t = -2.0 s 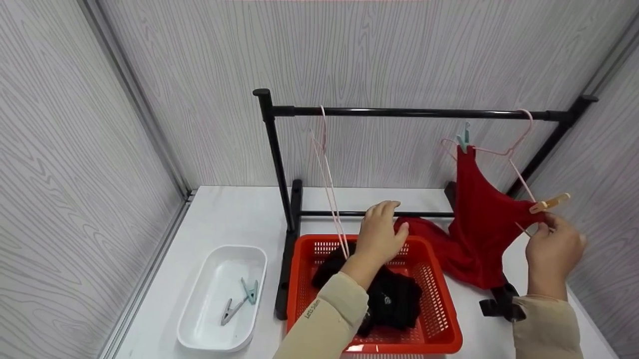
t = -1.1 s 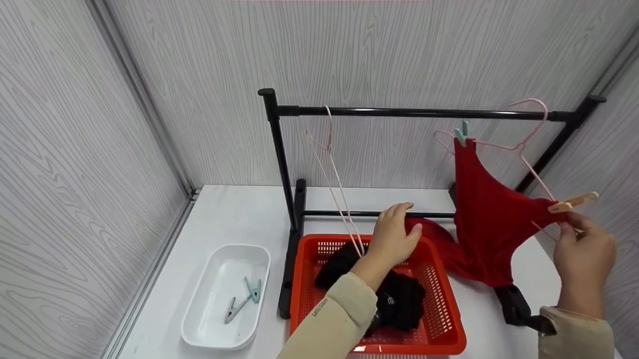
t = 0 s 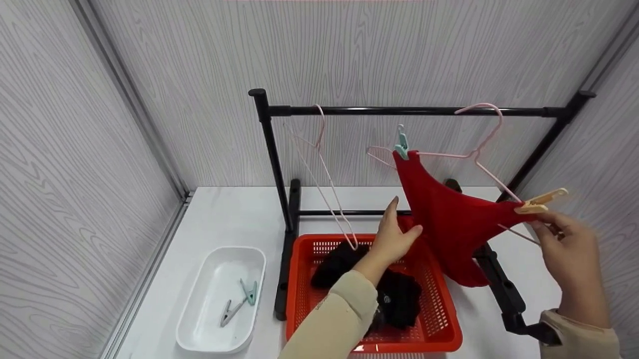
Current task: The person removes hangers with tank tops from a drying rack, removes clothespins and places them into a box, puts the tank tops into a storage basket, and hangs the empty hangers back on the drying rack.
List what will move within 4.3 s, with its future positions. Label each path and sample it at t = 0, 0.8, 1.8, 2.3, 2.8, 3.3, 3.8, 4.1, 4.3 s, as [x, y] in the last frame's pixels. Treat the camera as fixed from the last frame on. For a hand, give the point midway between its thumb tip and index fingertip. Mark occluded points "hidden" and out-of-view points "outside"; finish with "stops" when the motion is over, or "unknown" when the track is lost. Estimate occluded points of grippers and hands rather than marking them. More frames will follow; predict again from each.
pink wire hanger: [474, 158] [452, 167] [465, 160] [474, 156] [485, 149] [478, 155] [470, 158] stops
red tank top: [452, 221] [441, 231] [435, 224] [433, 216] [436, 212] [437, 222] [428, 226] stops
teal clothespin: [401, 144] [380, 158] [386, 148] [397, 140] [404, 128] [398, 137] [390, 142] stops
yellow clothespin: [539, 202] [520, 204] [528, 204] [536, 204] [540, 200] [536, 203] [528, 204] stops
left hand: [404, 205] [420, 216] [406, 218] [404, 193] [408, 191] [420, 237] [394, 245] [388, 246] [386, 242]
right hand: [525, 211] [508, 214] [514, 215] [519, 213] [519, 209] [516, 211] [510, 213] stops

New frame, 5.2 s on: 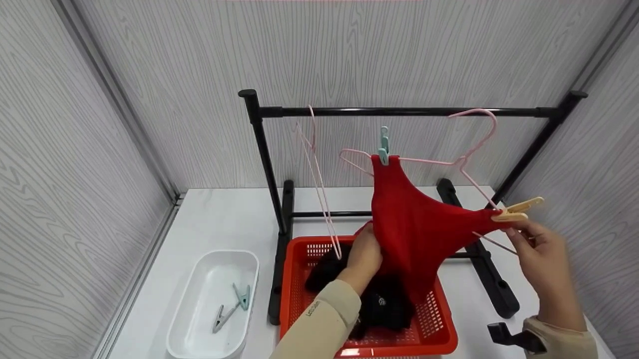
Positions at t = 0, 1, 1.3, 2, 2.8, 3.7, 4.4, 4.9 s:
pink wire hanger: hidden [467, 161] [471, 158] [464, 162] [449, 171] [446, 176] stops
red tank top: hidden [419, 229] [419, 227] [416, 236] [406, 243] [400, 247] stops
teal clothespin: hidden [392, 143] [394, 141] [387, 146] [375, 158] [373, 163] stops
yellow clothespin: hidden [521, 210] [523, 209] [517, 211] [509, 213] [504, 216] stops

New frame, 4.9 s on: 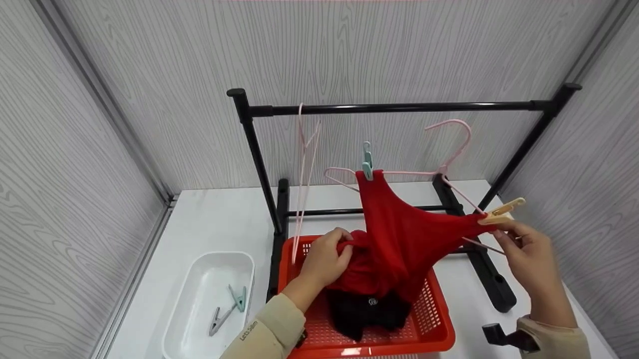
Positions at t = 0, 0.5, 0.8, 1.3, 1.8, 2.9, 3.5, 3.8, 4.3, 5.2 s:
pink wire hanger: [441, 174] [436, 177] [435, 175] [434, 178] [434, 179] [428, 182] [425, 186] [425, 189] stops
red tank top: [395, 247] [392, 250] [391, 247] [391, 249] [391, 250] [384, 253] [384, 255] stops
teal clothespin: [367, 163] [361, 167] [360, 167] [358, 170] [356, 172] [353, 179] [352, 184] [352, 187] [352, 189] [346, 194]
yellow clothespin: [500, 212] [496, 213] [495, 211] [493, 213] [492, 214] [487, 215] [487, 218] stops
left hand: [346, 236] [342, 257] [338, 257] [334, 262] [336, 256] [338, 186] [347, 175] [351, 182] [351, 184] [344, 187]

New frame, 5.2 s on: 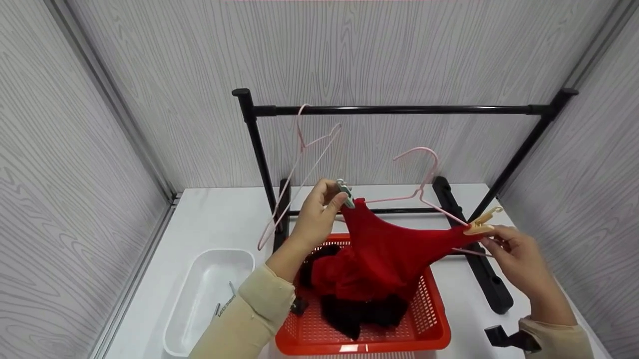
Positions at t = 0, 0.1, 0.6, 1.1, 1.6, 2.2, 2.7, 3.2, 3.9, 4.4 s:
teal clothespin: [344, 193] [342, 192] [333, 189] [315, 196] [269, 213] [227, 241] [231, 260] [230, 275] [233, 283] hidden
left hand: [342, 186] [339, 185] [331, 185] [313, 193] [267, 210] [226, 235] [233, 254] [231, 271] [231, 280] [228, 275]

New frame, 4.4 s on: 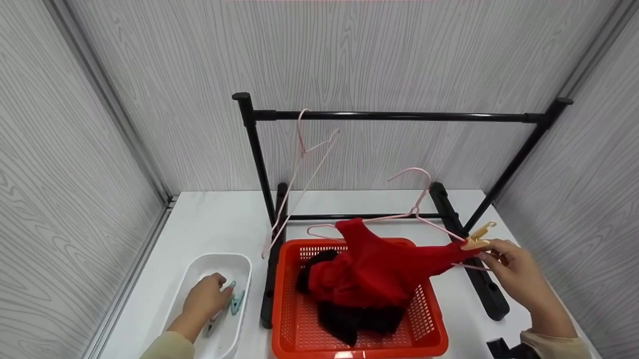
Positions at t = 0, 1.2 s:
left hand: [224, 280] [256, 210]

